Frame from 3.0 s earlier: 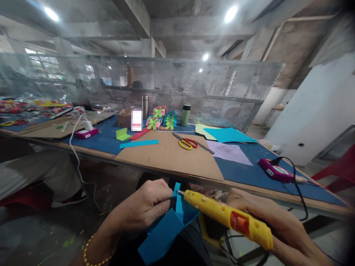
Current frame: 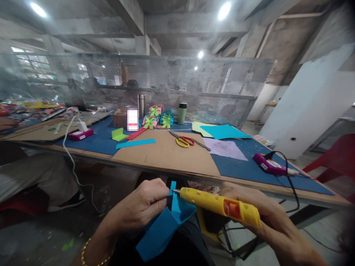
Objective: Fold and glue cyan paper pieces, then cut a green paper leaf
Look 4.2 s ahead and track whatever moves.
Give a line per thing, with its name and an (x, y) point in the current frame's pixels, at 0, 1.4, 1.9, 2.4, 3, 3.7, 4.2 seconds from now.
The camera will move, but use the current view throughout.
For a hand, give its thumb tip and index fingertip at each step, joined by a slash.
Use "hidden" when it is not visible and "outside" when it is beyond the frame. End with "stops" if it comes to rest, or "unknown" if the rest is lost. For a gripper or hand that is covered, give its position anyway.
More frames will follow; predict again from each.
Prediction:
folded cyan paper box: (166, 227) (167, 225) (165, 224) (166, 221) (169, 217) (171, 215) (170, 225)
yellow hot glue gun: (219, 205) (219, 202) (216, 202) (229, 165) (226, 151) stops
left hand: (172, 199)/(162, 214) (172, 199)/(163, 214) (170, 197)/(162, 213) (169, 194)/(155, 207) (175, 192)/(161, 206) (174, 197)/(171, 210) (177, 207)/(166, 221)
right hand: (245, 219)/(227, 217) (243, 218)/(226, 215) (239, 216)/(229, 218) (240, 180)/(232, 179) (223, 146)/(224, 146) (187, 201)/(182, 199) (184, 208)/(183, 214)

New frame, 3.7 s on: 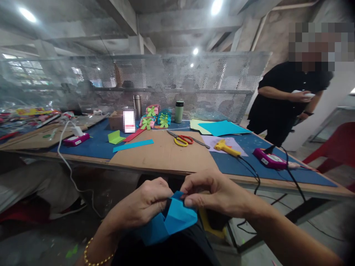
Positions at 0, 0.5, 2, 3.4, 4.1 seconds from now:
folded cyan paper box: (169, 221) (168, 232) (167, 247) (164, 242) (162, 240)
left hand: (173, 201)/(170, 214) (175, 211)/(165, 226) (176, 216)/(159, 230) (175, 206)/(176, 223) (173, 203)/(174, 223)
right hand: (185, 206)/(180, 203) (182, 214)/(182, 219) (192, 216)/(190, 216) (186, 202)/(187, 210) (191, 211)/(180, 215)

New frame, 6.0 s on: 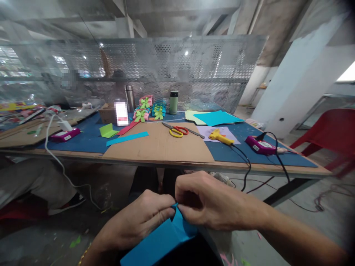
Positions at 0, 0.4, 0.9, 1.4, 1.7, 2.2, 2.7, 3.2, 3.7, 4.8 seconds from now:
folded cyan paper box: (161, 239) (158, 234) (156, 237) (155, 235) (153, 233) (150, 221) (148, 222) (147, 219) (148, 206) (149, 212)
left hand: (178, 209)/(164, 223) (175, 202)/(159, 217) (176, 206)/(159, 223) (175, 204)/(158, 218) (174, 203)/(158, 216) (169, 195)/(163, 207) (169, 194)/(155, 206) (165, 191)/(163, 203) (164, 185)/(164, 193) (162, 183)/(161, 192)
right hand: (185, 209)/(187, 209) (185, 203)/(188, 209) (181, 206)/(186, 211) (183, 206)/(186, 213) (182, 202)/(185, 210) (175, 194)/(176, 201) (180, 196)/(182, 201) (173, 191)/(175, 197) (169, 185)/(170, 188) (169, 199)/(170, 194)

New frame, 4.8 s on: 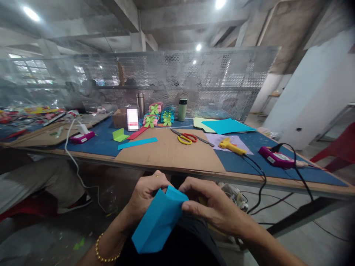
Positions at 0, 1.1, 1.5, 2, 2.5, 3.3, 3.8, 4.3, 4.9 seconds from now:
folded cyan paper box: (160, 219) (173, 166) (183, 146) (163, 134) (162, 136) stops
yellow hot glue gun: (231, 146) (231, 146) (231, 146) (231, 146) (231, 146) (231, 146) (231, 146) (233, 147) (237, 128)
long translucent glue stick: (183, 127) (183, 127) (183, 127) (183, 127) (183, 127) (179, 96) (294, 121) (252, 140) (254, 130)
left hand: (173, 191)/(171, 199) (172, 157)/(170, 159) (171, 147)/(169, 144) (161, 134)/(160, 134) unknown
right hand: (181, 208)/(181, 202) (180, 180)/(179, 160) (189, 148)/(186, 145) (204, 158)/(201, 161) (198, 127)/(197, 130) (185, 105)/(184, 108) (287, 126)/(285, 123) (244, 145)/(241, 149) (237, 135)/(240, 141)

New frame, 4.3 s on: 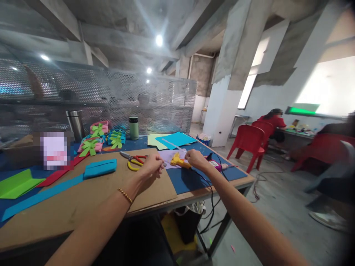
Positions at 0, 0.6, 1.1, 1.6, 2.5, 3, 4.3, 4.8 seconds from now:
yellow hot glue gun: (180, 161) (178, 145) (150, 145) (151, 145) (155, 148) (152, 149) (159, 146) (159, 146)
long translucent glue stick: (190, 154) (187, 149) (154, 152) (169, 156) (219, 169) (207, 163) (215, 188) (229, 188)
left hand: (165, 164)/(165, 163) (168, 164)/(167, 168) (154, 150)/(159, 151) (156, 151)/(158, 151) (158, 153)/(160, 154) (154, 155)/(158, 154) (165, 160)/(167, 157) (167, 162)/(169, 160)
right hand: (187, 158)/(185, 162) (178, 152)/(182, 156) (150, 153)/(155, 160) unknown

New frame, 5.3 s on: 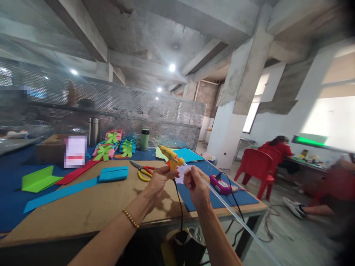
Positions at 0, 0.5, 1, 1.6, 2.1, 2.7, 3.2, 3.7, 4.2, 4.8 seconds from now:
yellow hot glue gun: (172, 158) (174, 159) (175, 159) (175, 159) (175, 160) (174, 160) (173, 158) (170, 159) (174, 164) (193, 161)
long translucent glue stick: (225, 204) (229, 203) (231, 198) (233, 196) (235, 198) (230, 196) (216, 196) (210, 187) (209, 209) (232, 208)
left hand: (179, 171)/(179, 169) (181, 172)/(179, 171) (180, 174)/(180, 172) (180, 174)/(179, 172) (180, 175)/(179, 172) (181, 175)/(179, 173) (179, 172)/(179, 170) (176, 168)/(176, 165) (179, 169)/(182, 173) (165, 169)/(166, 168)
right hand: (193, 167)/(186, 176) (192, 165)/(186, 177) (193, 166)/(191, 179) (192, 167)/(192, 180) (190, 166)/(190, 180) (190, 166)/(189, 178) (195, 167)/(184, 177) (174, 167)/(173, 164) (173, 168)/(175, 173) (194, 164)/(197, 168)

